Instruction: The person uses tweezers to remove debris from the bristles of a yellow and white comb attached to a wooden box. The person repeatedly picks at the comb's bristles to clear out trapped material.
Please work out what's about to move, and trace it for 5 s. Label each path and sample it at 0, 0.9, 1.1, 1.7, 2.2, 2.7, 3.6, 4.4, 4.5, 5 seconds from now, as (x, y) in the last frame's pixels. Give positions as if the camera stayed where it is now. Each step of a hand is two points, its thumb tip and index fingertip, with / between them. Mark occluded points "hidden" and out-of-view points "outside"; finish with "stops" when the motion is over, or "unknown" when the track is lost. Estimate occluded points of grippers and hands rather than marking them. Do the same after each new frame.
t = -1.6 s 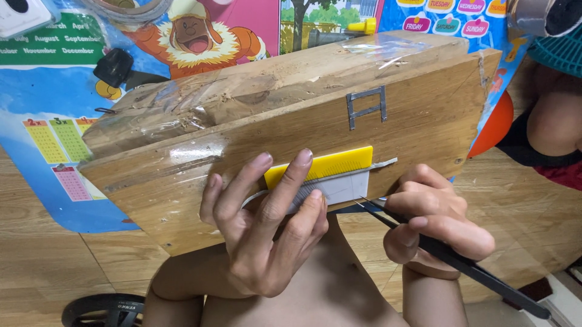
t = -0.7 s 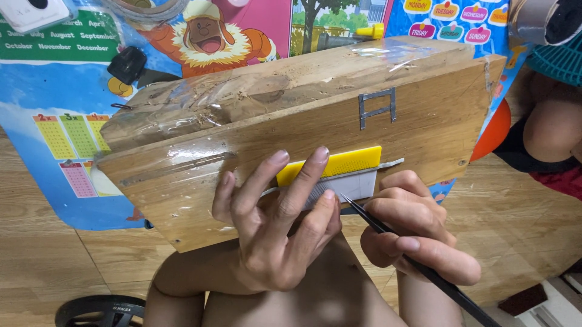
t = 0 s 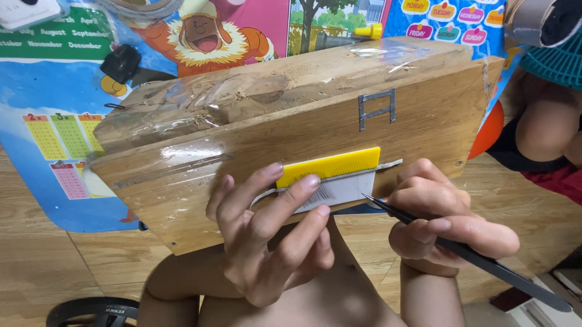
black tweezers: (466, 253) (460, 227) (451, 233) (444, 237) (444, 236) (446, 243) (452, 242) (488, 251) (486, 253) (467, 248)
left hand: (320, 232)/(326, 212) (303, 234)/(313, 211) (295, 251)/(306, 215) (294, 249)/(309, 217) (295, 250)/(309, 219) (294, 254)/(309, 219) (291, 251)/(307, 220) (307, 247)/(313, 213) (306, 246)/(311, 212) (310, 228)/(331, 201)
right hand: (427, 232)/(448, 226) (394, 193)/(407, 191) (385, 199)/(399, 191) (386, 202)/(391, 193) (389, 194)/(392, 194) (390, 203)/(394, 197) (400, 201)/(399, 203) (445, 222)/(458, 221) (438, 224)/(452, 221) (433, 222)/(447, 223)

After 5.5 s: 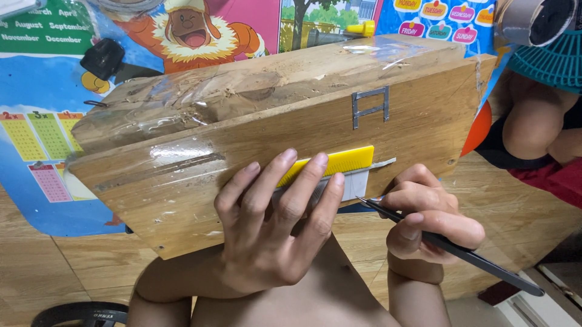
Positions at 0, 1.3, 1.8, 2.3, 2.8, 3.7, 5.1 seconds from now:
black tweezers: (450, 246) (399, 264) (400, 265) (491, 263) (508, 162) (506, 158) (433, 244)
left hand: (329, 189)/(339, 179) (265, 265)/(280, 231) (249, 255)/(263, 244) (251, 256)/(266, 242) (252, 258)/(264, 243) (247, 264)/(262, 246) (291, 213)/(307, 193)
right hand: (415, 220)/(428, 222) (375, 233)/(392, 240) (379, 233)/(395, 242) (466, 232)/(476, 232) (455, 126)/(479, 128) (466, 121)/(489, 128) (369, 228)/(381, 228)

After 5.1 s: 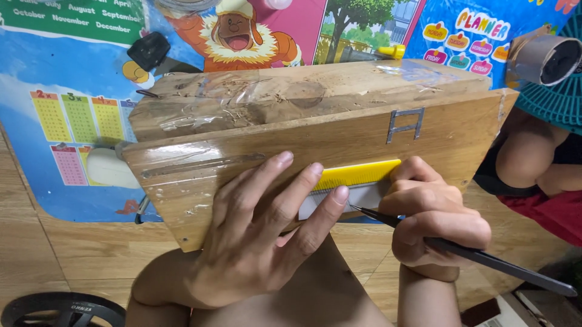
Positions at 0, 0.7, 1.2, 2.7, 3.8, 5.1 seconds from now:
black tweezers: (462, 252) (455, 248) (453, 249) stops
left hand: (322, 212)/(343, 193) (318, 209)/(342, 190) (330, 225)/(331, 180) (319, 222)/(336, 180) (328, 203)/(342, 181) (324, 206)/(335, 178)
right hand: (402, 231)/(406, 234) (394, 222)/(402, 232) (393, 218)/(400, 234) (393, 215)/(399, 234) (393, 210)/(399, 226) (390, 216)/(395, 221)

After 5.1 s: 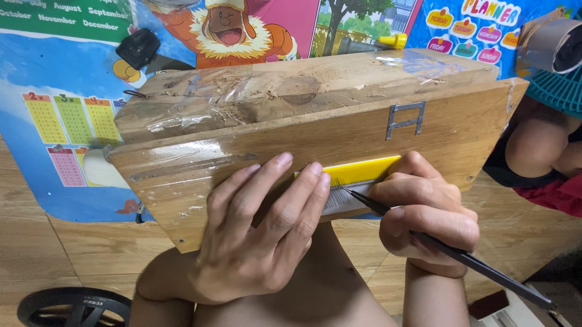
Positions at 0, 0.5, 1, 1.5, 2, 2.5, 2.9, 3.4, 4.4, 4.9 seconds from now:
left hand: (315, 208)/(328, 178) (315, 205)/(329, 179) (318, 198)/(327, 177) (319, 198)/(327, 177) (319, 197)/(326, 176) (318, 197)/(327, 178) (317, 200)/(326, 178) (315, 200)/(324, 178) (310, 209)/(327, 178) (313, 207)/(326, 179)
right hand: (386, 218)/(392, 221) (385, 220)/(388, 216) (395, 218)/(405, 217) (388, 217)/(393, 218) (387, 216)/(392, 219) (390, 214)/(396, 221) (386, 213)/(393, 225) (386, 217)/(392, 223) stops

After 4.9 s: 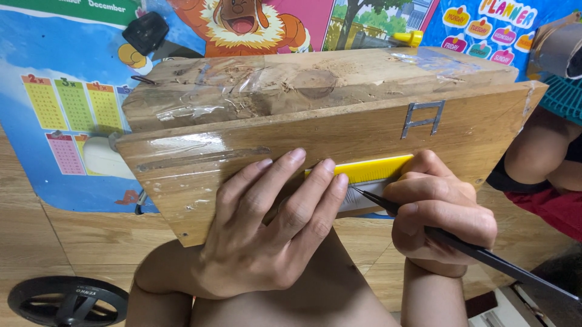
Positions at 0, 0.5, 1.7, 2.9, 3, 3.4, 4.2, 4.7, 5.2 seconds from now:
left hand: (331, 205)/(344, 177) (335, 207)/(351, 181) (330, 204)/(344, 175) (329, 204)/(344, 177) (331, 203)/(343, 177) (329, 204)/(344, 177) (330, 203)/(344, 177) (332, 210)/(351, 182) (338, 212)/(356, 186)

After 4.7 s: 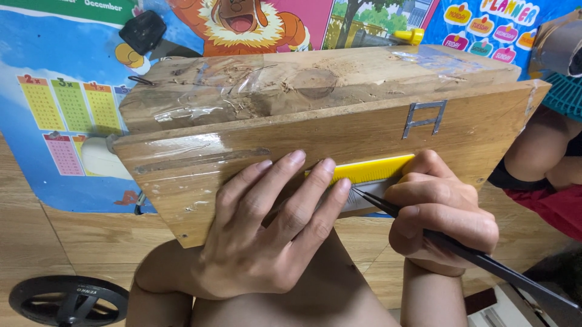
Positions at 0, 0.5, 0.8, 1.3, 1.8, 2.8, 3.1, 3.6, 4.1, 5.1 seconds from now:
right hand: (400, 216)/(404, 222) (401, 216)/(405, 220) (412, 221)/(415, 223) (406, 212)/(410, 219) (404, 215)/(408, 216) stops

